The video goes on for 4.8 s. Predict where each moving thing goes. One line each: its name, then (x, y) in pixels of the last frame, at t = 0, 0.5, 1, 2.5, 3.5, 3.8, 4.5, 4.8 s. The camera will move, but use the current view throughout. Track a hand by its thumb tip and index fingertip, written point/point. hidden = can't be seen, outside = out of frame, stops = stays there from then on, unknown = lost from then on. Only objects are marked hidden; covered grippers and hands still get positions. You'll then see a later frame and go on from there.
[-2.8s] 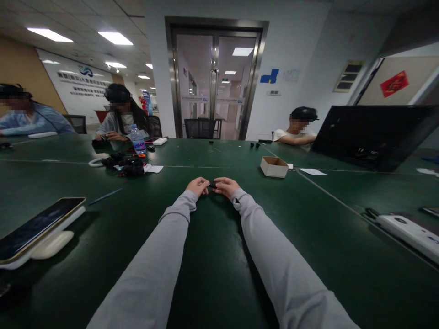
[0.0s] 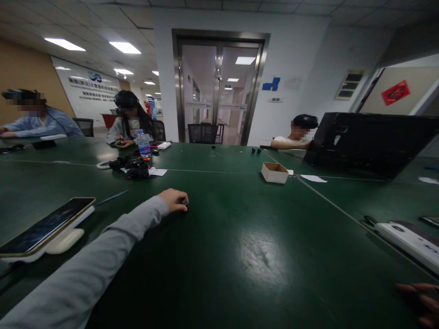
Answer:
small black knob-like part with metal end: (183, 201) (208, 184) (209, 184) stops
left hand: (187, 210)/(187, 205) (213, 182)/(210, 181) (210, 178)/(210, 180) (208, 179)/(205, 188) unknown

